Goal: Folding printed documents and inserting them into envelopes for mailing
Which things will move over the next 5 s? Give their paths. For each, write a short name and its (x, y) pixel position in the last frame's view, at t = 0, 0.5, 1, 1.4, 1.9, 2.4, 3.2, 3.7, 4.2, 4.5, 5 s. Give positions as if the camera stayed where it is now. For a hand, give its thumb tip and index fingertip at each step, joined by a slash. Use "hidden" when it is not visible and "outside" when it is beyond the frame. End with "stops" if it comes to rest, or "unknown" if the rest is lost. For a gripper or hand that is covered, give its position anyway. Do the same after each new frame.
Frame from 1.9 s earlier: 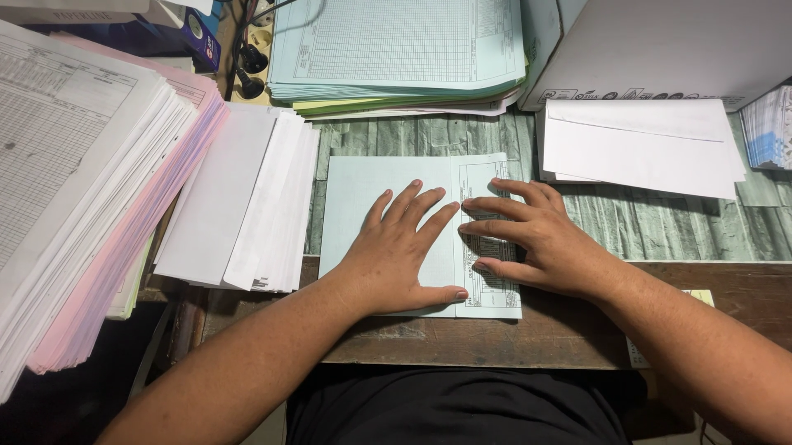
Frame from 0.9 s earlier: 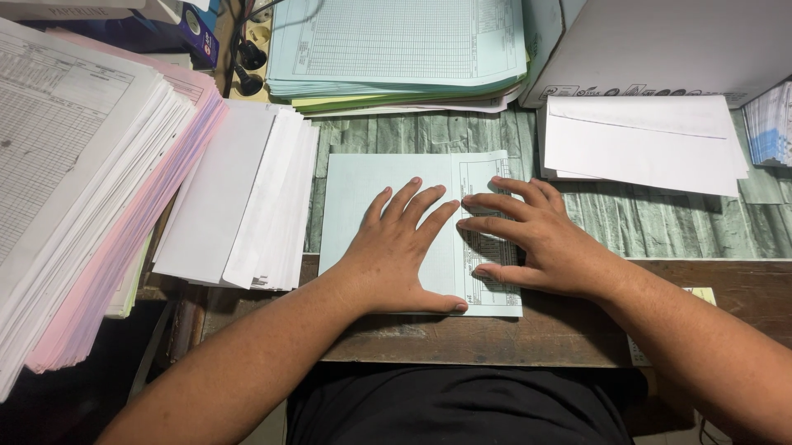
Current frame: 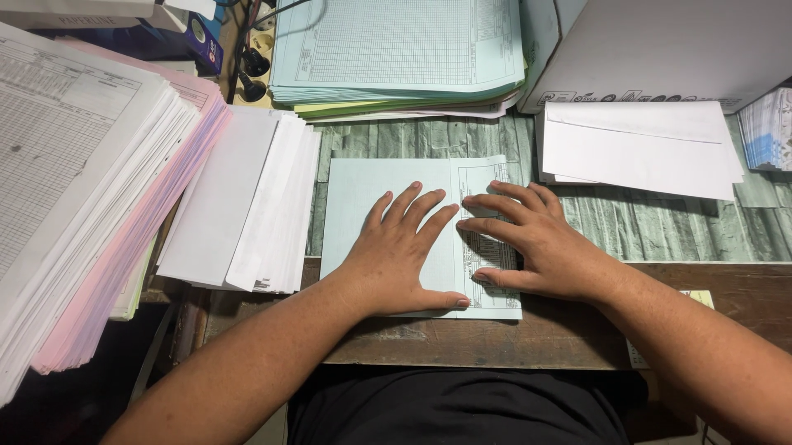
light blue printed form: (421, 237) (421, 237) (420, 237) (421, 237) (419, 237) (420, 237) (420, 235) (422, 236) (446, 208) (543, 141) (435, 191)
left hand: (468, 304)/(455, 209) (466, 305)/(453, 209) (463, 305)/(451, 208) (463, 306)/(449, 209) (464, 307)/(449, 209) (462, 307)/(450, 204) (461, 306)/(448, 202) (463, 303)/(451, 205) (440, 241)/(405, 142) (418, 237)/(341, 128) (433, 260)/(423, 218)
right hand: (473, 278)/(462, 227) (473, 278)/(460, 227) (471, 278)/(457, 226) (470, 278)/(458, 226) (481, 312)/(487, 224) (465, 258)/(490, 185) (528, 411)/(576, 410) (477, 234)/(479, 163) (521, 198)/(567, 116) (611, 170)/(624, 163) (524, 223)/(501, 199)

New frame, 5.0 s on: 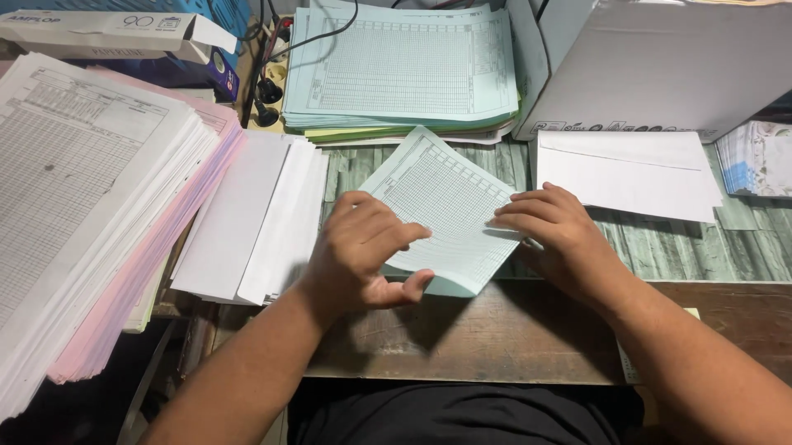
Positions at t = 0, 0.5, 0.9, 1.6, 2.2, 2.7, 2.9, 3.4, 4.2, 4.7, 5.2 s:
light blue printed form: (436, 213) (450, 250) (465, 249) (445, 253) (429, 262) stops
left hand: (434, 278)/(425, 238) (428, 304)/(443, 242) (435, 309)/(441, 235) (439, 298)/(444, 238) (427, 285)/(447, 222) (433, 296)/(434, 228) (438, 297)/(438, 213) (438, 297)/(440, 220) (443, 312)/(439, 220) stops
right hand: (519, 244)/(497, 222) (520, 235)/(542, 193) (525, 218)/(555, 211) (500, 272)/(475, 254) (471, 282)/(460, 259) (468, 292)/(465, 224) (466, 298)/(460, 227) (466, 297)/(464, 218) (470, 306)/(465, 218) stops

